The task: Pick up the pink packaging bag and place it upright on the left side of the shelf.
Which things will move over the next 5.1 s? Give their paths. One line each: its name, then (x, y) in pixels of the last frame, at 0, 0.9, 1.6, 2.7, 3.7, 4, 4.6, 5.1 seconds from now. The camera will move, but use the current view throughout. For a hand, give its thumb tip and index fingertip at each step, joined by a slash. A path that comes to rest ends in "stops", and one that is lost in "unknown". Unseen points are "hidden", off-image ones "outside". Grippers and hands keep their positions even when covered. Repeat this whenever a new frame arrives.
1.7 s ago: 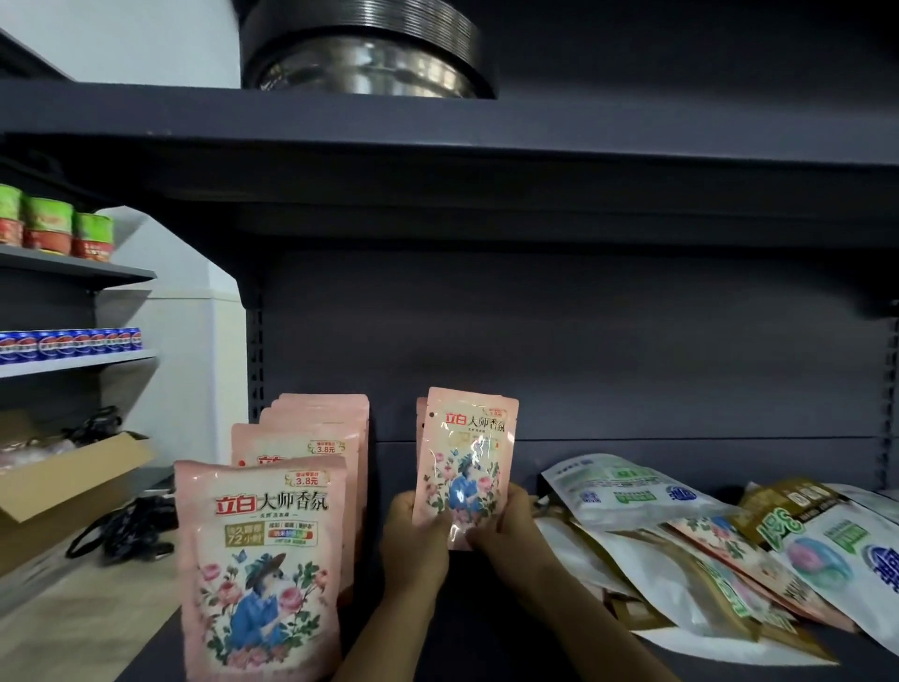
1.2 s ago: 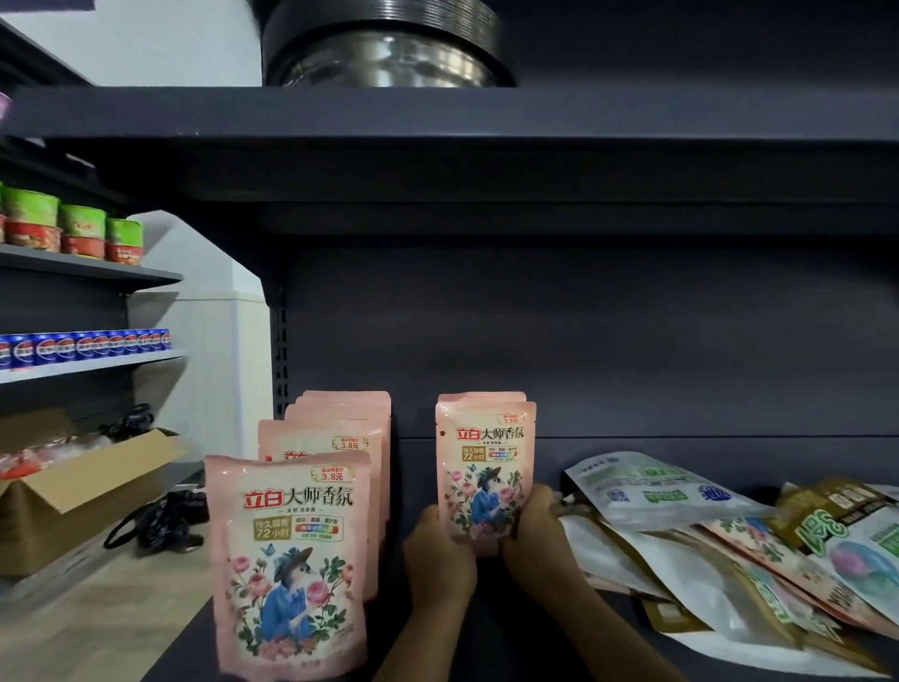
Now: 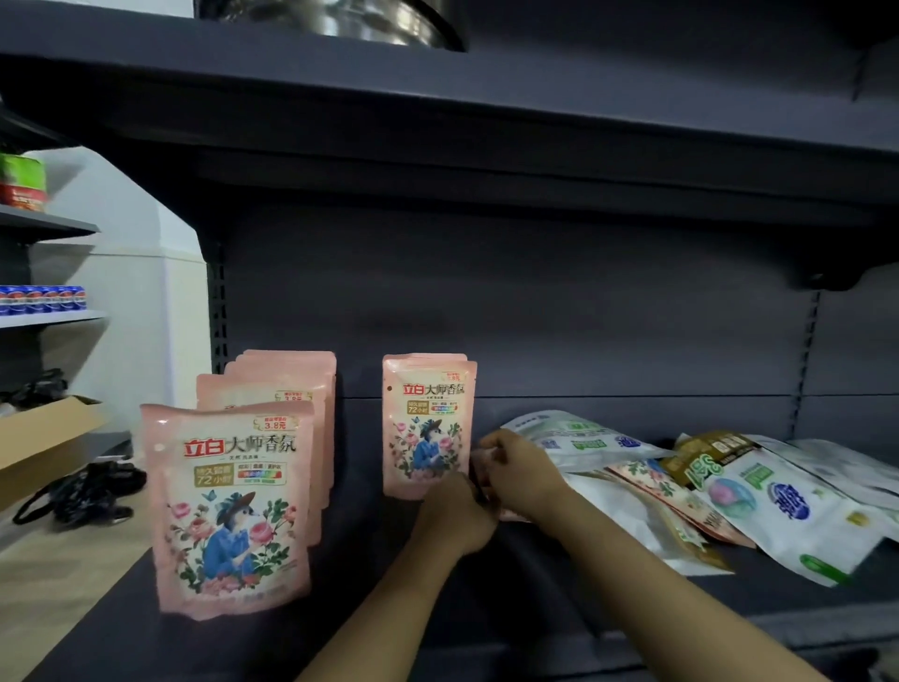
pink detergent pouch: (503, 503) (504, 460) (518, 426) (503, 408) (442, 447) stops
left hand: (491, 498)/(488, 505) (513, 479)/(535, 472) (487, 489)/(492, 482) (493, 402)/(498, 395) (405, 492)/(403, 436) (409, 496)/(401, 439) (406, 504)/(394, 452) (405, 490)/(390, 433)
right hand: (491, 456)/(480, 448) (547, 485)/(524, 477) (548, 413)/(546, 426) (522, 322)/(522, 304) (450, 493)/(469, 477) (449, 506)/(467, 475) (444, 498)/(460, 473) (463, 495)/(489, 450)

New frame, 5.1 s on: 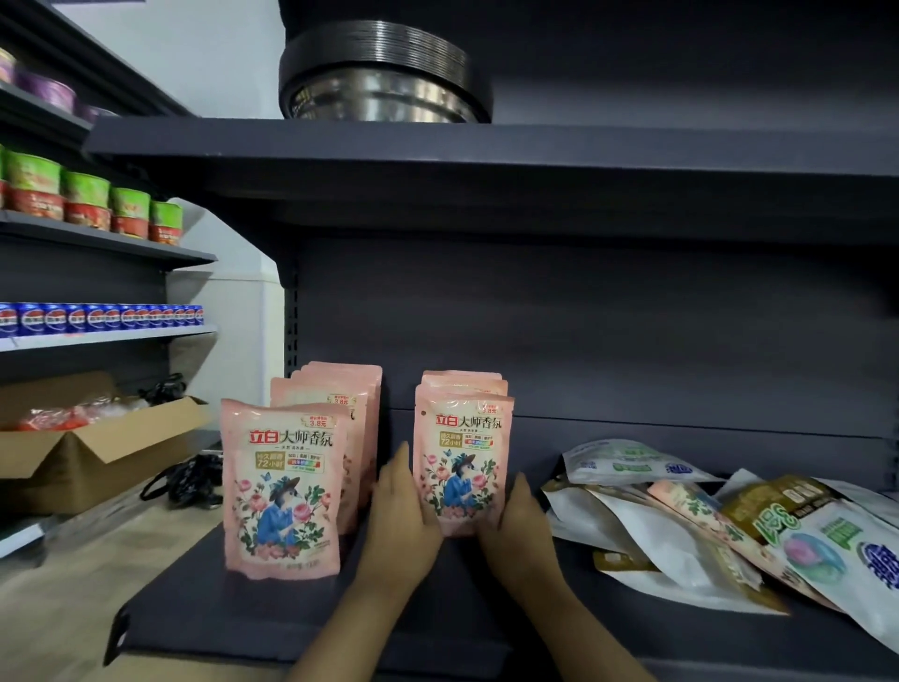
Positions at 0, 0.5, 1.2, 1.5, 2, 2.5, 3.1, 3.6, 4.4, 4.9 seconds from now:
pink detergent pouch: (716, 525) (716, 525) (720, 493) (771, 538) (696, 418) (615, 414) (493, 422) (465, 478) (461, 477) (443, 472)
pink detergent pouch: hidden hidden hidden hidden (731, 534) (731, 534) (731, 534) (731, 534) (731, 534) (722, 516)
white and gold laundry pod bag: (829, 548) (829, 548) (831, 543) (836, 537) (868, 562) stops
left hand: (429, 493)/(420, 440) (650, 421)/(651, 413) (743, 526)/(740, 524) (755, 507)/(759, 518) (660, 363)/(682, 370) (578, 379)/(608, 405) (449, 489)/(467, 476) (417, 533)/(428, 526) (393, 527)/(392, 474) (582, 421)/(571, 385)
right hand: (486, 506)/(516, 466) (693, 384)/(673, 382) (829, 512)/(821, 531) (822, 511)/(817, 518) (796, 416)/(773, 423) (638, 451)/(607, 442) (494, 479)/(511, 450) (471, 532)/(489, 508) (472, 530)/(496, 490) (621, 432)/(610, 441)

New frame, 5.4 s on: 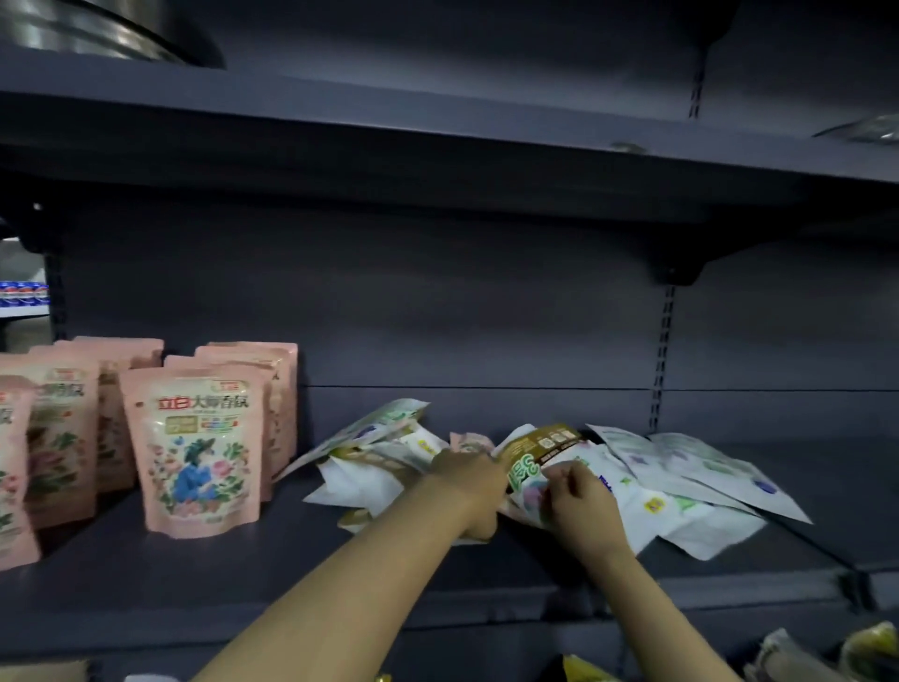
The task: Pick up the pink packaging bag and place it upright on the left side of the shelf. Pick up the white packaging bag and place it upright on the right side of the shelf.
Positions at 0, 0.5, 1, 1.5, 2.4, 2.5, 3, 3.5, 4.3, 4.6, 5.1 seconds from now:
pink detergent pouch: (473, 450) (478, 455) (453, 431) (388, 426) (178, 463) (179, 464) (198, 465) (195, 465) (160, 463) (202, 462) (187, 463)
left hand: (483, 504)/(489, 482) (456, 414)/(469, 431) (407, 383)/(418, 371) (334, 278)/(384, 295) (124, 550)/(140, 514) (129, 550)/(144, 505) (147, 554)/(155, 506) (147, 559)/(161, 502) (111, 538)/(120, 503) (150, 534)/(165, 499) (121, 493)/(85, 446)
right hand: (555, 479)/(541, 484) (561, 476)/(544, 472) (488, 443)/(522, 389) (386, 437)/(377, 422) (145, 551)/(192, 457) (151, 551)/(191, 464) (180, 550)/(198, 498) (175, 557)/(198, 508) (136, 546)/(160, 507) (183, 541)/(204, 501) (207, 547)/(209, 491)

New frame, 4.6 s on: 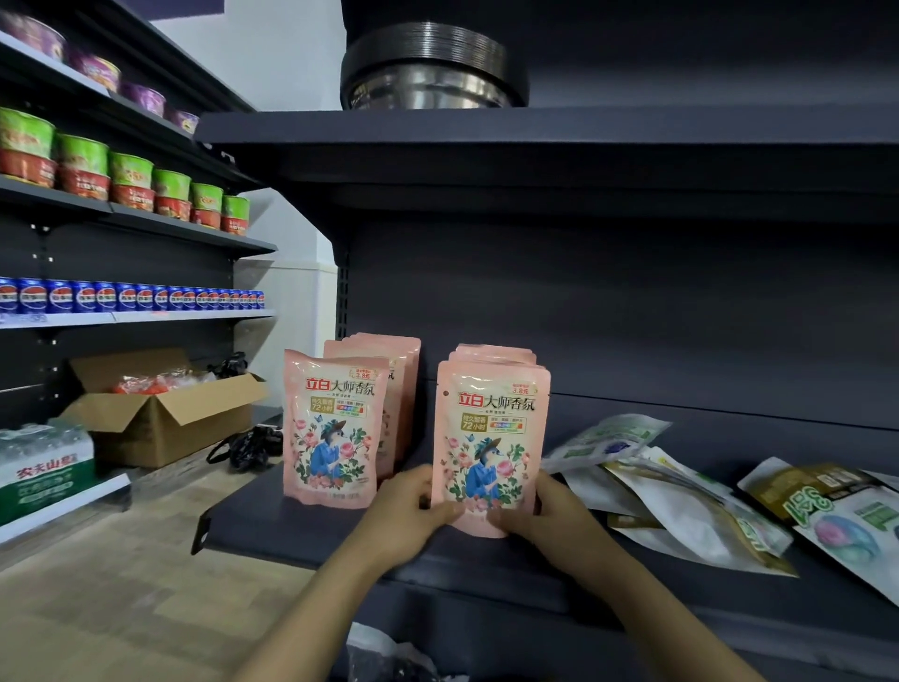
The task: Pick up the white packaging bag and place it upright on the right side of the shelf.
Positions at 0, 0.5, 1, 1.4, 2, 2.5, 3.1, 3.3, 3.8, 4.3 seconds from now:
white and gold laundry pod bag: (607, 442) (607, 442) (627, 437) (642, 434) (654, 429) (691, 379) (726, 345) (688, 349) (641, 392) (612, 392)
left hand: (461, 502)/(465, 475) (458, 463)/(422, 420) (635, 367)/(622, 336) (630, 500)/(615, 460) (607, 455)/(615, 457) (702, 337)/(727, 335) (701, 394)/(674, 391) (653, 385)/(640, 382) (608, 420)/(599, 420) (583, 418)/(587, 431)
right hand: (491, 513)/(494, 482) (510, 522)/(506, 473) (660, 422)/(638, 413) (714, 433)/(679, 426) (725, 445)/(687, 425) (706, 414)/(704, 378) (759, 380)/(749, 373) (697, 403)/(705, 387) (660, 438)/(676, 430) (641, 436)/(649, 435)

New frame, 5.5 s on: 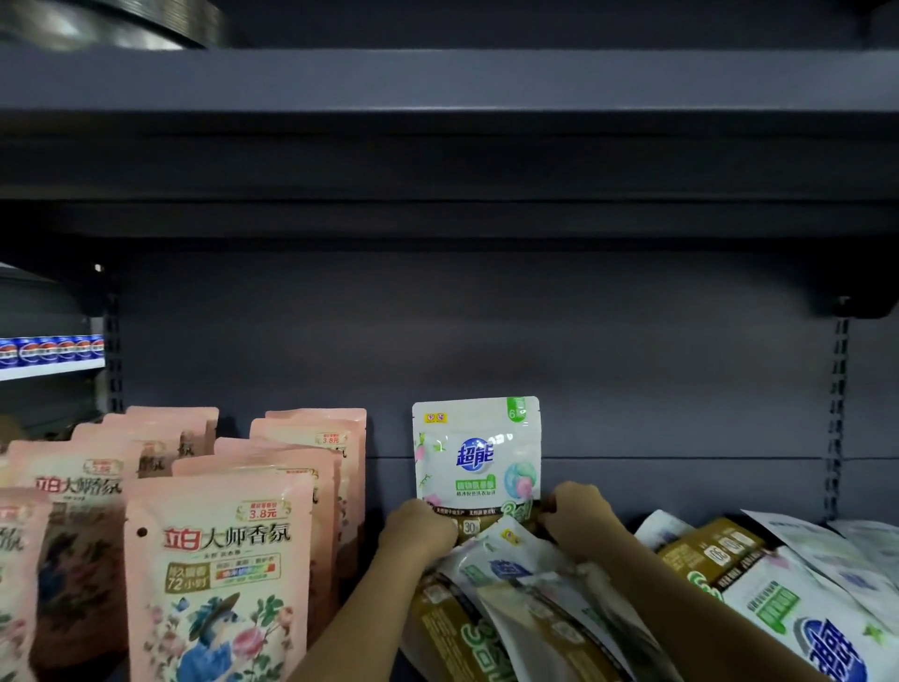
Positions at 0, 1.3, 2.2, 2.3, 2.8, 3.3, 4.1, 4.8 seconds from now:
white and gold laundry pod bag: (478, 464) (483, 409) stops
white and gold laundry pod bag: (503, 562) (532, 402) (492, 474) (492, 475) (492, 482) (489, 491) (489, 514) (582, 625)
white and gold laundry pod bag: hidden (492, 659) (492, 659) (492, 659) (492, 659) (492, 659) (492, 659) outside
left hand: (447, 521)/(438, 524) (452, 388)/(444, 389) (430, 531)/(447, 542) (427, 535)/(447, 542) (420, 533)/(442, 555) (405, 548)/(424, 565) (423, 545)/(423, 561) (480, 589)/(454, 605)
right hand: (544, 510)/(557, 512) (550, 481)/(544, 474) (546, 514)/(538, 516) (545, 516)/(539, 522) (533, 524)/(550, 544) (537, 530)/(558, 555) (550, 558)/(567, 581) (598, 500)/(614, 548)

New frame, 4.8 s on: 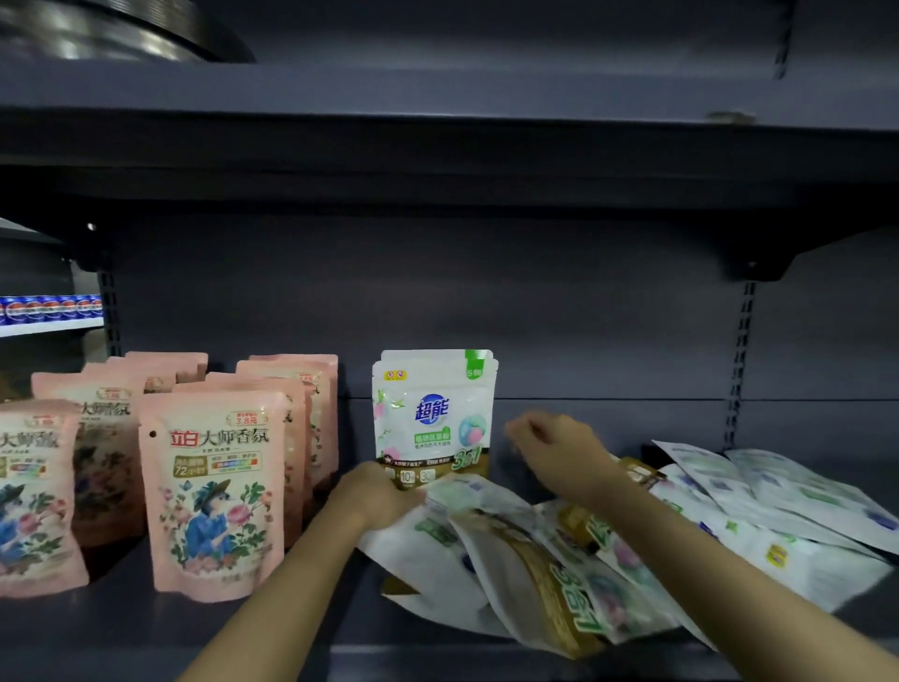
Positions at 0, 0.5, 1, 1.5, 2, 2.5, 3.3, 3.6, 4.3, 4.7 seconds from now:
white and gold laundry pod bag: (428, 541) (473, 513) (532, 359) (529, 382) (510, 324) (449, 350) (426, 428) (424, 433) (430, 438) (434, 439)
white and gold laundry pod bag: (548, 577) (546, 573) (560, 549) (572, 562) stops
left hand: (425, 491)/(405, 505) (439, 437)/(422, 438) (463, 324)/(460, 322) (445, 355)/(459, 361) (404, 333)/(414, 309) (412, 417)/(397, 400) (388, 481)/(386, 475) (369, 490)/(379, 498) (371, 489)/(368, 509) (363, 491)/(371, 511)
right hand: (513, 418)/(524, 454) (533, 510)/(538, 483) (545, 500)/(549, 473) (556, 431)/(549, 447) (497, 421)/(489, 395) (474, 409)/(488, 387) (478, 486)/(484, 468) (489, 492)/(495, 497) (485, 511)/(477, 494) (485, 511)/(476, 498)

